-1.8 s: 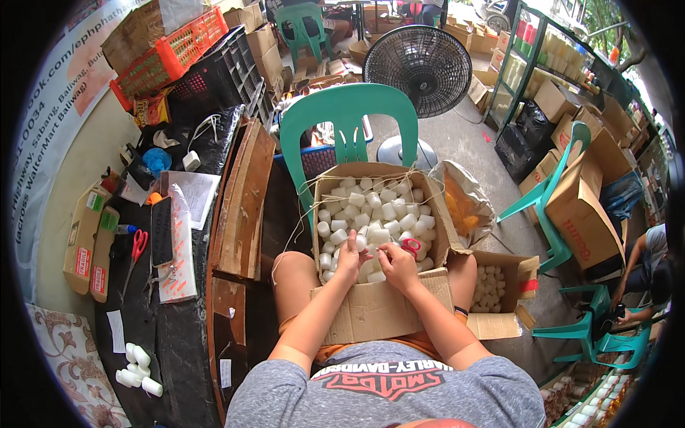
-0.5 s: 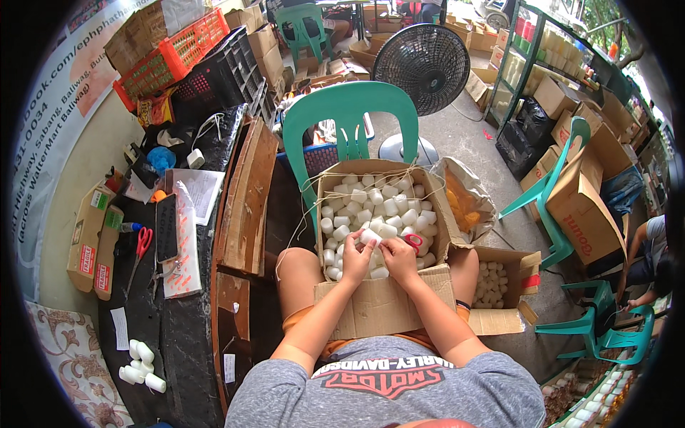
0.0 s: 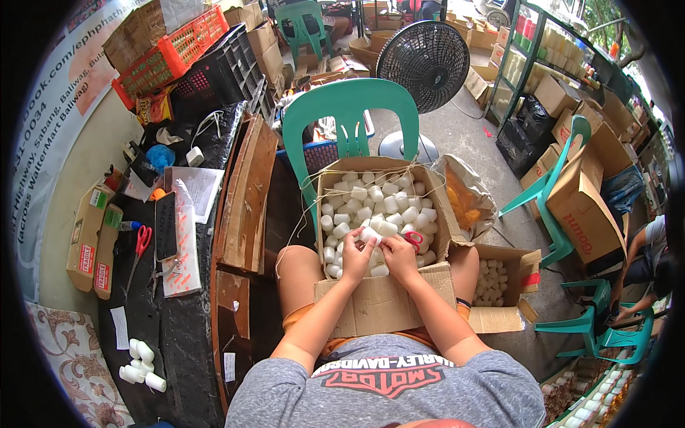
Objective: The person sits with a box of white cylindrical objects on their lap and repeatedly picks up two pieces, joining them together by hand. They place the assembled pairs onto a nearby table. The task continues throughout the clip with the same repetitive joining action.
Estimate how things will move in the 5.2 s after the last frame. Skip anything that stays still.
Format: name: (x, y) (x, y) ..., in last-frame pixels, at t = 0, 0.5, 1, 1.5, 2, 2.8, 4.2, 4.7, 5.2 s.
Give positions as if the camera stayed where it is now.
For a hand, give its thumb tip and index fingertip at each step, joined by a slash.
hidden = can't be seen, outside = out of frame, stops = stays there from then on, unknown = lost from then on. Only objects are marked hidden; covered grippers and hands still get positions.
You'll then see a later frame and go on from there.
small white cylindrical candle: (370, 235) (365, 234) (358, 234) (356, 233) (355, 233) (370, 236) stops
left hand: (373, 239)/(362, 228) (358, 231)/(358, 227) (348, 229)/(357, 230) (343, 228)/(353, 229) (344, 228)/(356, 228) (363, 231)/(362, 229) (352, 228)/(366, 231) stops

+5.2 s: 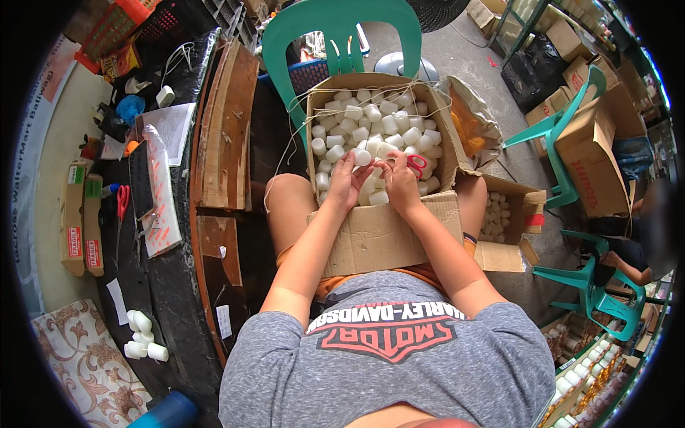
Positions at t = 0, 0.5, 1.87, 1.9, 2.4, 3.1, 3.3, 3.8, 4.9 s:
left hand: (351, 153)/(358, 152) (354, 154)/(360, 153) (359, 156)/(354, 151) (361, 157)/(355, 151) (358, 155)/(357, 151) (366, 159)/(359, 152) (363, 157)/(359, 154) (367, 158)/(361, 155) (374, 166)/(360, 151)

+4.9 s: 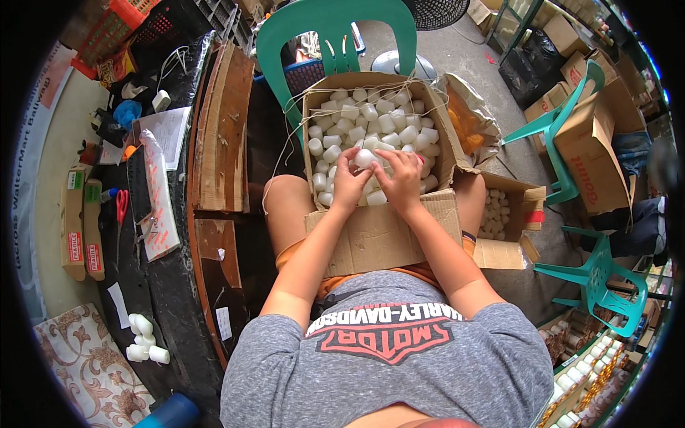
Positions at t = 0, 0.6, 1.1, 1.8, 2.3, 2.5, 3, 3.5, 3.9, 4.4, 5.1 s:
small white cylindrical candle: (365, 159) (370, 163) (375, 180) (378, 188) (361, 171) hidden hidden hidden hidden hidden hidden
thin white wick string: (377, 160) (370, 151) (394, 140) (391, 156) (371, 162) (385, 169) (379, 172) (380, 173) (381, 170) (375, 169) (382, 170)
left hand: (373, 165)/(358, 150) (377, 170)/(370, 153) (376, 166)/(384, 164) (380, 169)/(389, 172) (357, 159)/(365, 154) (383, 180)/(385, 177) (377, 176)/(378, 178) (375, 174)/(374, 172) (378, 175)/(375, 173) (372, 172)/(375, 171) (380, 177)/(377, 174)
right hand: (378, 163)/(381, 158) (374, 151)/(376, 150) (415, 120)/(413, 120) (400, 143)/(399, 140) (386, 171)/(386, 171) (386, 157)/(386, 157) (382, 177)/(385, 174) (382, 176)/(385, 171) (383, 173)/(386, 172) (378, 176)/(380, 171) (384, 171)/(388, 169)

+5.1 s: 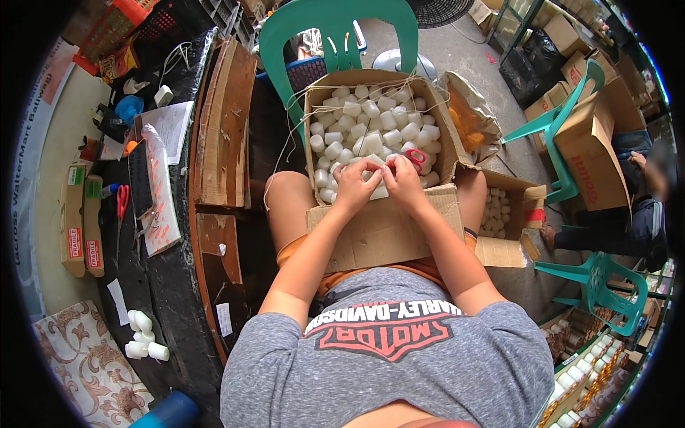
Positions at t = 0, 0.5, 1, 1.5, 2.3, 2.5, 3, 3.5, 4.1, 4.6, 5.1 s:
small white cylindrical candle: hidden hidden hidden hidden (372, 166) (363, 150) (366, 151) (369, 154) stops
thin white wick string: (383, 167) (388, 168) (382, 165) (390, 170) (376, 154) (378, 159) (379, 162) (380, 164) (382, 162) stops
left hand: (381, 173)/(378, 171) (383, 178)/(382, 174) (378, 173)/(377, 171) (385, 180)/(385, 174) (366, 134)/(366, 138) (350, 140)/(364, 147) (353, 152)/(366, 151) (357, 154)/(367, 152) (361, 155)/(363, 151) (368, 159)/(364, 151) (370, 160)/(364, 153)
right hand: (385, 168)/(389, 166) (390, 162)/(389, 159) (389, 161)/(383, 157) (398, 155)/(393, 158) (389, 162)/(389, 159) (389, 162)/(388, 159) (384, 165)/(385, 161) (383, 167)/(384, 165) (384, 166)/(385, 163) stops

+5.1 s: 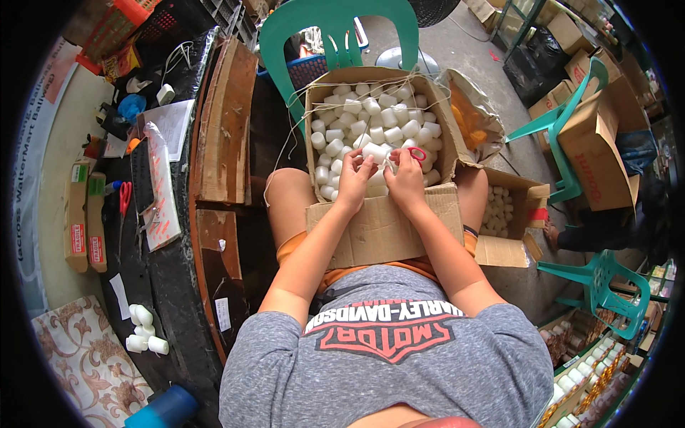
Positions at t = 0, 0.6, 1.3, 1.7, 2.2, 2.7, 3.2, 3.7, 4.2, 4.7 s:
left hand: (370, 157)/(365, 150) (371, 158)/(364, 151) (375, 159)/(370, 152) (379, 158)/(371, 151) (372, 155)/(366, 150) (379, 160)/(372, 151) (378, 158)/(370, 151) (383, 162)/(375, 152) (380, 160)/(374, 151) (366, 154)/(363, 148)
right hand: (389, 165)/(395, 154) (390, 162)/(390, 157) (393, 164)/(398, 151) (393, 167)/(401, 149) (390, 169)/(394, 165) (393, 166)/(397, 162) (392, 170)/(402, 157) (390, 171)/(401, 157) (389, 173)/(394, 171) (386, 165)/(387, 163)

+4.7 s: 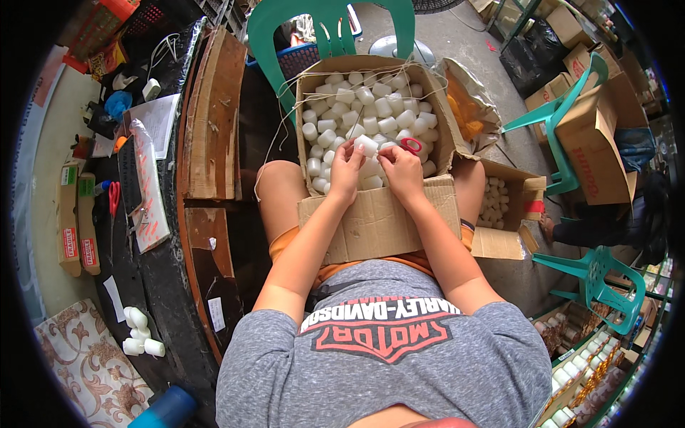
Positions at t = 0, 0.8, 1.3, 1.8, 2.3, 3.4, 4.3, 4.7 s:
small white cylindrical candle: (366, 147) (367, 148) (365, 148) (366, 148) (350, 143) (320, 153) (329, 150) (332, 144)
thin metal rod: (359, 118) (359, 118) (359, 118) (359, 118) (359, 118) (359, 129) (392, 208) (355, 193)
left hand: (360, 145)/(357, 139) (363, 148)/(356, 141) (360, 146)/(354, 140) (367, 150)/(357, 139) (350, 144)/(351, 138) (309, 152)/(331, 154) (317, 143)/(335, 149) (329, 143)/(337, 147)
right hand: (380, 157)/(382, 155) (379, 160)/(382, 151) (379, 154)/(379, 151) (379, 155)/(390, 143) (376, 158)/(387, 145) (363, 127)/(364, 125) (383, 200)/(373, 195) (361, 209)/(357, 201)

